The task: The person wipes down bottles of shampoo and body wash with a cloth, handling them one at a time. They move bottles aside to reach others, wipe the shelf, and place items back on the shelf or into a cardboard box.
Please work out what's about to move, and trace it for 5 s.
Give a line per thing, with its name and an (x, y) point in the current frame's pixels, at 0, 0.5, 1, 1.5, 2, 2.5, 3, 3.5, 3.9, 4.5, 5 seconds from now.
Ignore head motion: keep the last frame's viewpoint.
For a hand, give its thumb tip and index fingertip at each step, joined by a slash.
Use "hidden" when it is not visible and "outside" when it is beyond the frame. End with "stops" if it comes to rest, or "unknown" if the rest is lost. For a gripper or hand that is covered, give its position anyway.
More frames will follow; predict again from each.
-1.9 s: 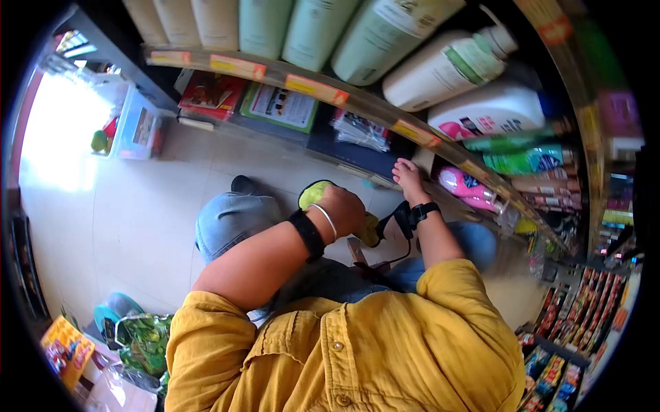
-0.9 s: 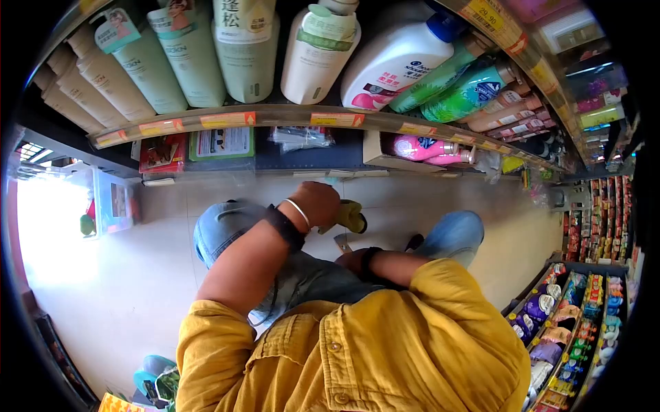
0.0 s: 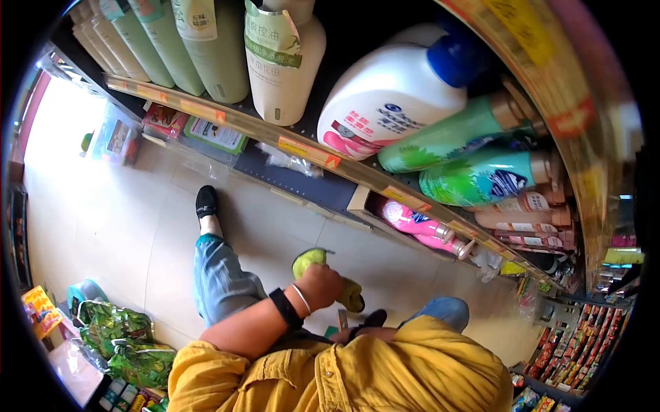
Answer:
yellow-green cleaning cloth: (332, 280) (348, 307) (387, 321) (396, 319) (369, 305) (367, 304) (380, 290) (391, 297) (374, 295) (353, 283) (347, 275)
pink bottle with gold pump: (438, 242) (438, 242) (438, 242) (438, 242) (438, 242) (438, 242) (434, 241) (438, 241) (437, 239) (435, 239) (425, 230)
small folding stool: (341, 322) hidden hidden hidden hidden hidden hidden hidden hidden (365, 384) (365, 384)
left hand: (331, 286)/(329, 286) (345, 310)/(337, 300) (383, 326)/(378, 310) (384, 327)/(380, 314) (362, 315)/(352, 299) (366, 310)/(358, 294) (387, 287)/(387, 270) (390, 299)/(385, 283) (374, 297)/(367, 286) (350, 284)/(349, 270) (346, 277)/(342, 259)
right hand: (329, 346)/(326, 340) (344, 346)/(348, 330) (358, 349)/(354, 344) (346, 358)/(348, 348) (342, 342)/(343, 336) (417, 246)/(413, 241) (450, 246)/(452, 237) (462, 246)/(456, 243) (474, 242)/(466, 239) (457, 241)/(458, 234) (434, 233)/(448, 221)

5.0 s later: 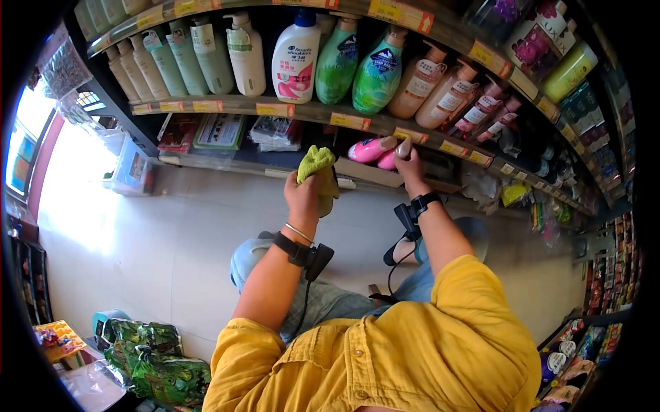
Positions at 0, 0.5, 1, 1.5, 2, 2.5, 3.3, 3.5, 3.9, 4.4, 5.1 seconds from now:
yellow-green cleaning cloth: (319, 173) (325, 175) (320, 174) (319, 180) (329, 184) (333, 185) (339, 183) (348, 183) (353, 179) (349, 180) (342, 184)
left hand: (316, 171)/(312, 163) (323, 171)/(319, 166) (322, 172)/(318, 168) (322, 171)/(319, 171) (330, 174)/(326, 169) (332, 175)/(330, 169) (339, 174)/(329, 169) (349, 174)/(339, 170) (356, 172)/(343, 166) (352, 169)/(340, 166) (341, 177)/(336, 170)

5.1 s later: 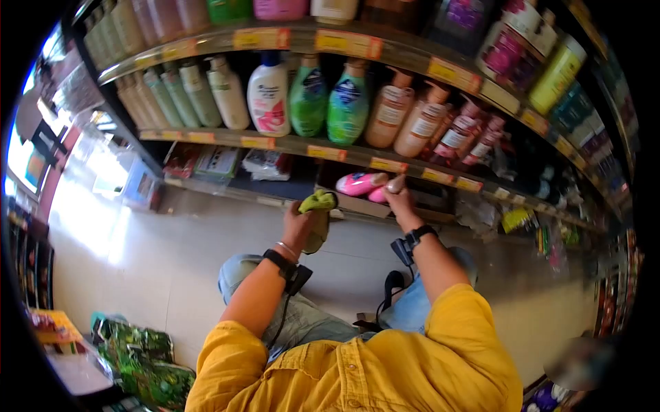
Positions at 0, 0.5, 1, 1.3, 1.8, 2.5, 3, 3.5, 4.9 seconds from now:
yellow-green cleaning cloth: (318, 213) (317, 220) (320, 218) (321, 218) (328, 229) (335, 232) (335, 238) (336, 245) (306, 263)
pink bottle with gold pump: (382, 194) (383, 190) (384, 190) (383, 189) (381, 190) (390, 191) (404, 196) (400, 209) (312, 187)
left hand: (315, 207)/(312, 200) (316, 209)/(314, 199) (318, 211)/(317, 201) (318, 209)/(314, 200) (324, 209)/(325, 206) (327, 199)/(329, 208) (332, 215)/(333, 216) (336, 222)/(338, 219) (281, 210)/(321, 196)
right hand: (382, 185)/(388, 180) (383, 185)/(393, 177) (386, 190)/(396, 180) (384, 193)/(394, 182) (380, 181)/(390, 178) (393, 186)/(403, 177) (416, 196)/(425, 183) (419, 203)/(423, 189) (320, 222)/(304, 159)

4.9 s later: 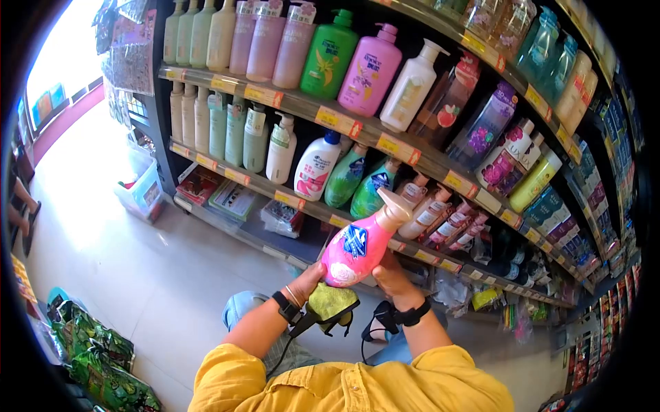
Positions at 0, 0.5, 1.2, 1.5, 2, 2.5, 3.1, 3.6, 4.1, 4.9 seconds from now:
yellow-green cleaning cloth: (331, 305) (332, 291) (357, 298) (363, 299) (358, 291) (349, 287) (341, 286) (331, 291) stops
pink bottle with gold pump: (358, 247) (351, 228) (383, 228) (387, 233) (378, 220) (359, 213) (346, 211) (337, 217) (332, 216) (345, 224)
white pump bottle with gold label: (409, 91) (409, 91) (409, 91) (409, 91) (409, 91) (409, 91) (410, 89) (409, 86) (406, 82) (403, 67)
left hand: (325, 259)/(349, 256) (325, 254)/(331, 233) (366, 271)/(364, 242) (374, 277)/(373, 248) (367, 267)/(364, 239) (356, 263)/(350, 233) (345, 260)/(339, 233) (335, 267)/(331, 237) (331, 267)/(325, 238) (338, 271)/(335, 241)
right hand: (382, 268)/(360, 226) (345, 253)/(350, 229) (382, 259)/(384, 227) (388, 264)/(387, 232) (385, 250)/(383, 219) (420, 173)/(416, 158) (402, 122)/(420, 114) (398, 112)/(413, 116) (393, 105)/(406, 111) (385, 97)/(391, 96)

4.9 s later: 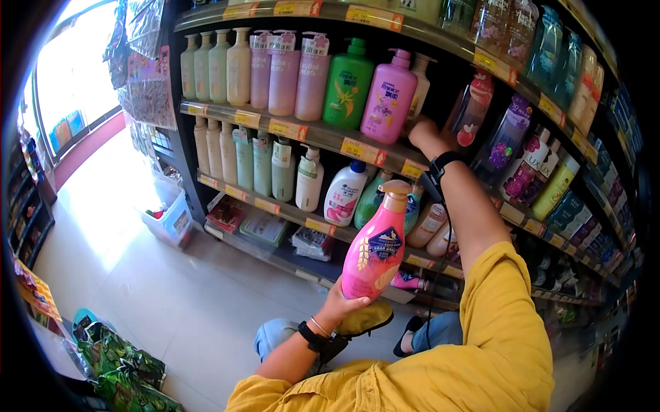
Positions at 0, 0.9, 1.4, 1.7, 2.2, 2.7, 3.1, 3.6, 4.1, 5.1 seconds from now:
pink bottle with gold pump: (375, 250) (379, 250) (385, 252) (383, 250) (370, 238) (375, 245) (404, 226) (445, 115) (428, 128) (434, 108)
left hand: (370, 295)/(366, 267) (371, 294)/(367, 267) (374, 296)/(367, 268) (372, 294)/(365, 266) (367, 283)/(359, 258) (369, 293)/(370, 270) (367, 299)/(372, 266) (370, 286)/(372, 277) (365, 282)/(369, 279) (367, 285)/(372, 286)
right hand: (405, 120)/(411, 118) (404, 103)/(396, 108) (420, 85)/(397, 90) (410, 82)/(389, 87) (420, 81)/(401, 92) (379, 280)/(382, 238) (395, 262)/(411, 220) (430, 133)/(459, 115) (424, 128)/(438, 116) (421, 107)/(454, 103)

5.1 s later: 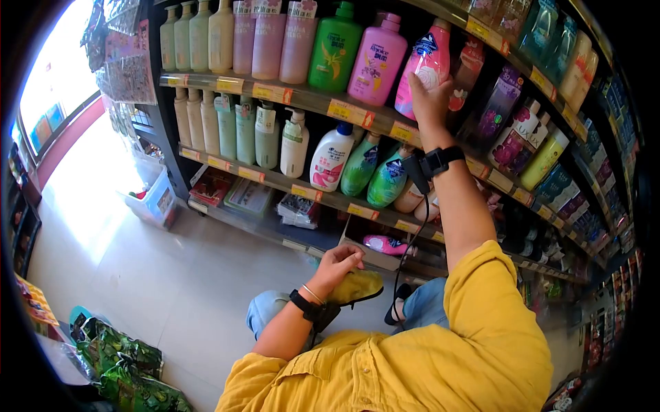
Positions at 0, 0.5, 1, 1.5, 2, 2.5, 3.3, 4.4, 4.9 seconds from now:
left hand: (360, 250)/(364, 250) (363, 254)/(365, 255) (366, 256)/(368, 257) (365, 256)/(367, 257) (367, 257)/(370, 257) (367, 256)/(371, 257) (375, 258)/(376, 260) stops
right hand: (411, 70)/(444, 68) (406, 68)/(442, 72) (407, 68)/(435, 75) (407, 69)/(435, 72) (412, 72)/(439, 72) (417, 71)/(428, 68) (418, 75)/(424, 67) (417, 85)/(425, 89) (417, 88)/(438, 78)

